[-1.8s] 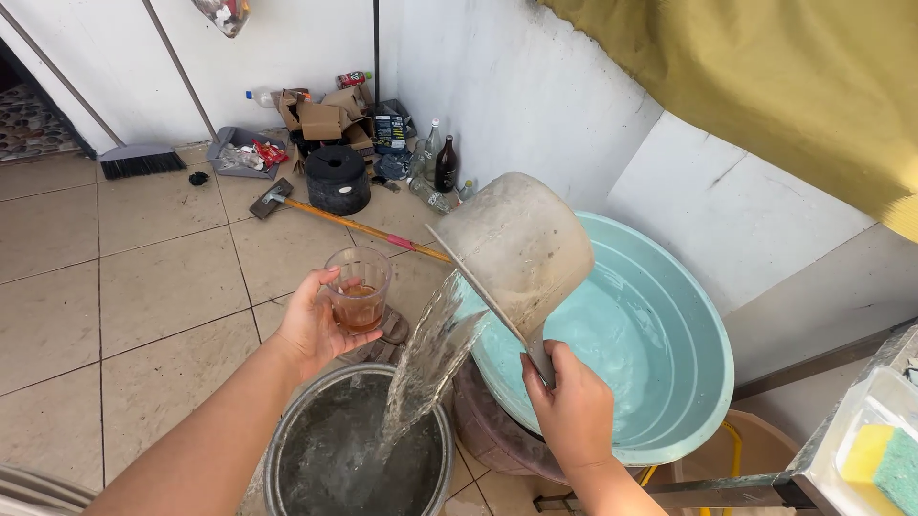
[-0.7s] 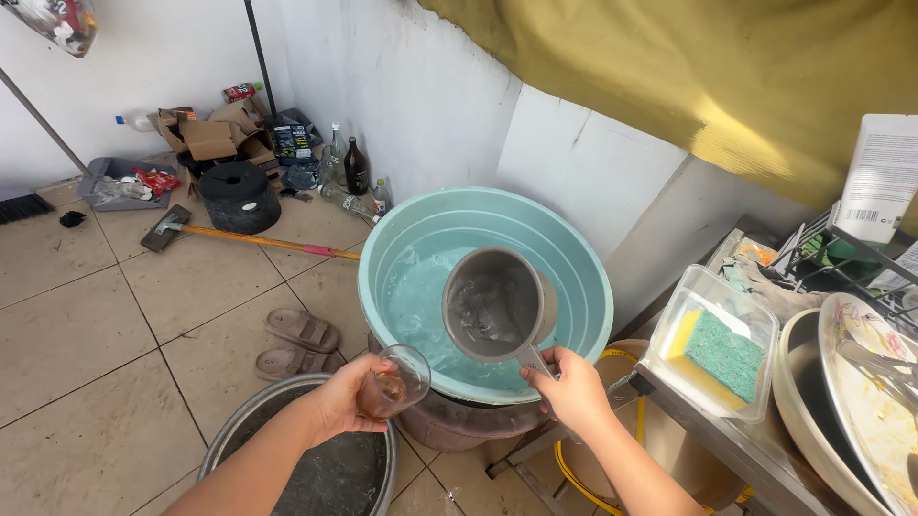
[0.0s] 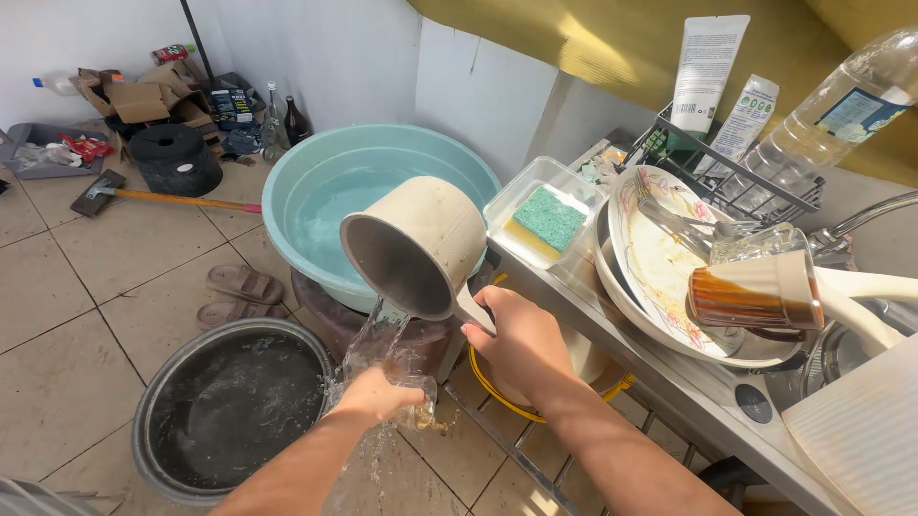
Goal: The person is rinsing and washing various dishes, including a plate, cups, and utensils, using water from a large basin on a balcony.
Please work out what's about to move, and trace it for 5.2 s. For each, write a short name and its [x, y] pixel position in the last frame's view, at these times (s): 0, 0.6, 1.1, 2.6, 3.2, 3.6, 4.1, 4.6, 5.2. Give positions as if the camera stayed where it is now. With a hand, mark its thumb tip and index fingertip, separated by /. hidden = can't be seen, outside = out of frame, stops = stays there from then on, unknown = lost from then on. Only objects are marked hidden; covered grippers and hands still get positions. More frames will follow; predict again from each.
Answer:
beige plastic water dipper: [416, 247] [415, 222] [423, 244] [425, 309] [596, 371] [583, 346] stops
clear drinking glass: [413, 401] [417, 343] [341, 252] [353, 279] [405, 319] [384, 250] [380, 254] [393, 243] [376, 262]
left hand: [422, 400]/[401, 382] [401, 382]/[430, 323] [318, 231]/[327, 248] [352, 236]/[360, 285] [403, 278]/[406, 324] [390, 242]/[352, 237] [387, 261]/[374, 243] [402, 234]/[388, 248] [369, 243]/[377, 265]
right hand: [465, 328]/[480, 305] [446, 291]/[462, 269] [427, 251]/[427, 253] [494, 301]/[479, 292] [533, 401]/[572, 365] [401, 288]/[410, 253] [373, 282]/[398, 241] [385, 252]/[390, 259] [358, 265]/[360, 267]

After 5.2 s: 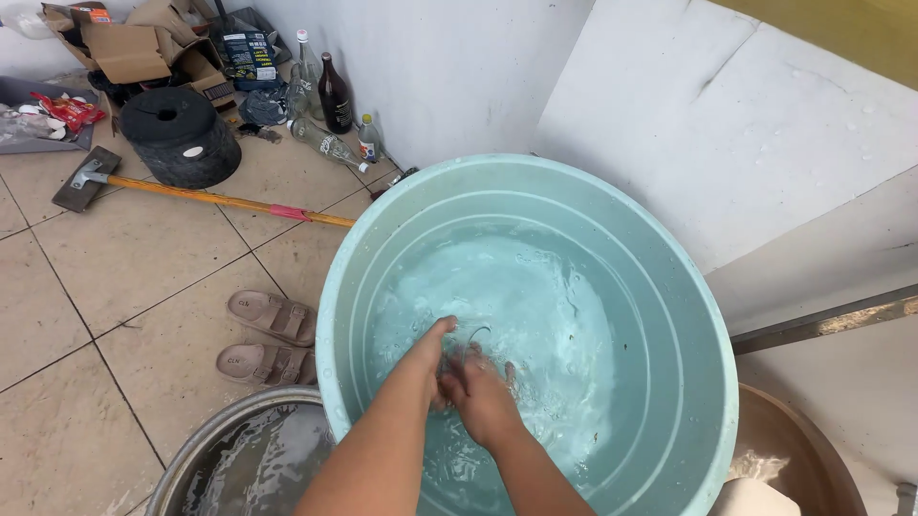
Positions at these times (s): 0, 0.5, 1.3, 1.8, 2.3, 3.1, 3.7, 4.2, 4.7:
clear drinking glass: [466, 355] [530, 369] outside outside hidden hidden hidden hidden hidden
brown and beige ceramic mug: outside outside outside outside outside outside outside hidden [444, 324]
left hand: [454, 319]/[462, 345] [511, 308]/[524, 324] outside outside outside outside outside unknown
right hand: [447, 376]/[445, 366] [546, 324]/[515, 331] outside unknown

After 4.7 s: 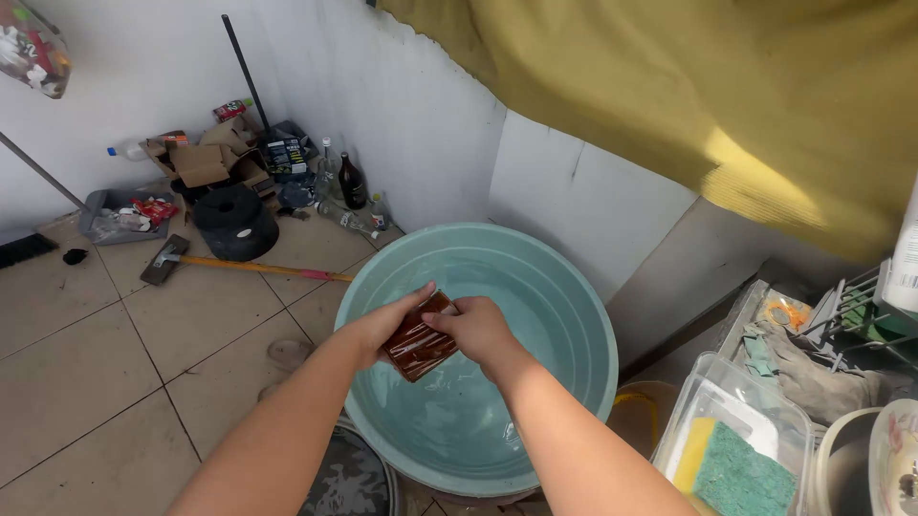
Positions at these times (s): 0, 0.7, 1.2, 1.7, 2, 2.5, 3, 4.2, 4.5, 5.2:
brown and beige ceramic mug: [422, 338] [427, 356] [442, 342] [441, 368] [437, 333] [472, 363] [451, 362] [464, 378] [454, 401] [440, 375]
left hand: [428, 285]/[438, 320] [432, 332]/[434, 353] [434, 327]/[441, 346] [445, 346]/[442, 349] [424, 315]/[448, 328] [447, 344]/[463, 359] [451, 345]/[460, 362] [458, 354]/[469, 373] [458, 368]/[462, 395] [445, 364]/[447, 346]
right hand: [425, 316]/[436, 328] [432, 353]/[435, 358] [424, 344]/[432, 356] [468, 362]/[456, 371] [469, 318]/[452, 328] [481, 360]/[484, 364] [447, 394]/[438, 378] [485, 364]/[465, 375] [493, 399]/[470, 406] [474, 341]/[449, 349]

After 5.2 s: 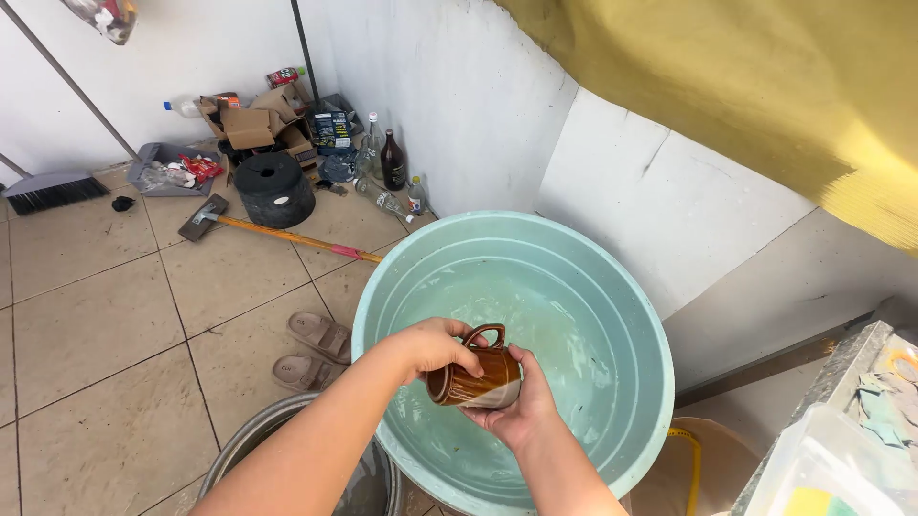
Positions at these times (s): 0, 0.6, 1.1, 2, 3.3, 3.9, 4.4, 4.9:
brown and beige ceramic mug: [476, 376] outside outside outside hidden hidden hidden hidden
left hand: [481, 363]/[484, 342] [249, 466]/[293, 478] outside outside outside outside outside outside
right hand: [516, 341]/[484, 346] outside/[316, 506] outside outside outside outside outside outside

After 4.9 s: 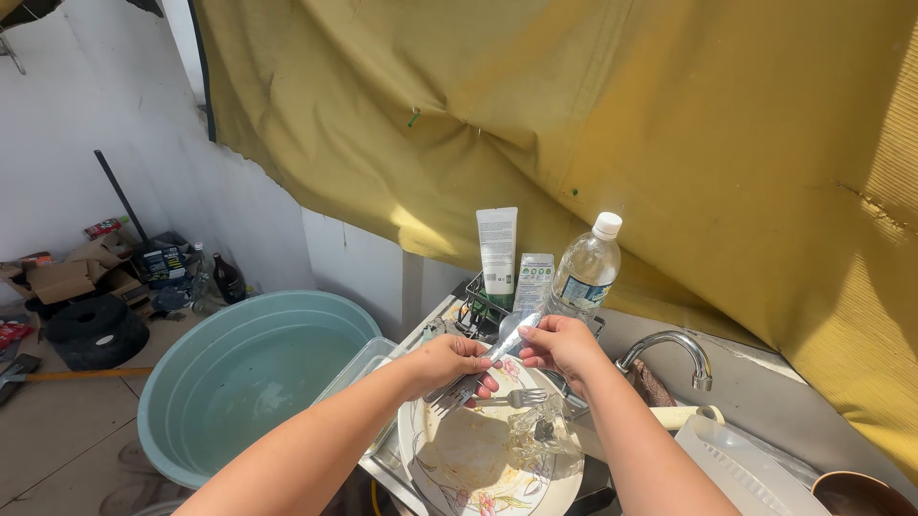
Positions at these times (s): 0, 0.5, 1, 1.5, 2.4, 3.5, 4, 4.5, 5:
bunch of metal forks and spoons: [482, 367] [496, 351] [506, 366] [497, 382] [456, 357] [476, 377] [486, 382] [427, 326] [284, 338]
left hand: [488, 359]/[497, 369] [475, 297]/[498, 349] [506, 394]/[495, 389] [474, 405]/[470, 389] [458, 375]/[445, 376] [489, 385]/[475, 387] [514, 379]/[496, 396] [444, 312]/[449, 329] [269, 316]/[295, 317]
right hand: [523, 327]/[527, 333] [517, 352]/[518, 343] [591, 396]/[578, 393] [588, 402]/[581, 414] [593, 420]/[574, 422] [627, 432]/[615, 414] [621, 437]/[631, 438] [604, 253]/[617, 249] [329, 321]/[334, 311]

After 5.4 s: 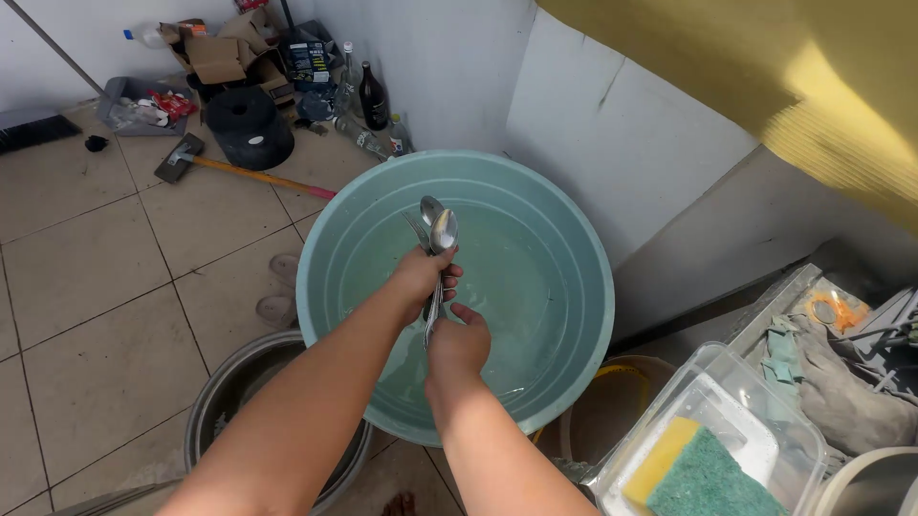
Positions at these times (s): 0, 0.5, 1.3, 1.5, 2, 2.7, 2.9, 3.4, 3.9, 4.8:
bunch of metal forks and spoons: [436, 269] [452, 312] [451, 326] [453, 319] [445, 318] [502, 320] [458, 322] [429, 298] [411, 301] [456, 322]
left hand: [451, 250]/[455, 254] [450, 312]/[453, 321] [438, 282]/[441, 299] [439, 284]/[440, 300] [431, 273]/[452, 284] [436, 277]/[443, 294] [445, 288]/[447, 297] [439, 272]/[428, 277] [422, 285]/[423, 293] [468, 311]/[469, 303]
right hand: [440, 324]/[453, 308] [435, 291]/[451, 303] [457, 292]/[450, 295] [451, 288]/[447, 285] [435, 299]/[440, 305] [511, 275]/[509, 282] [454, 283]/[464, 300] [423, 312]/[433, 293] [462, 306]/[460, 303] [479, 294]/[475, 295]

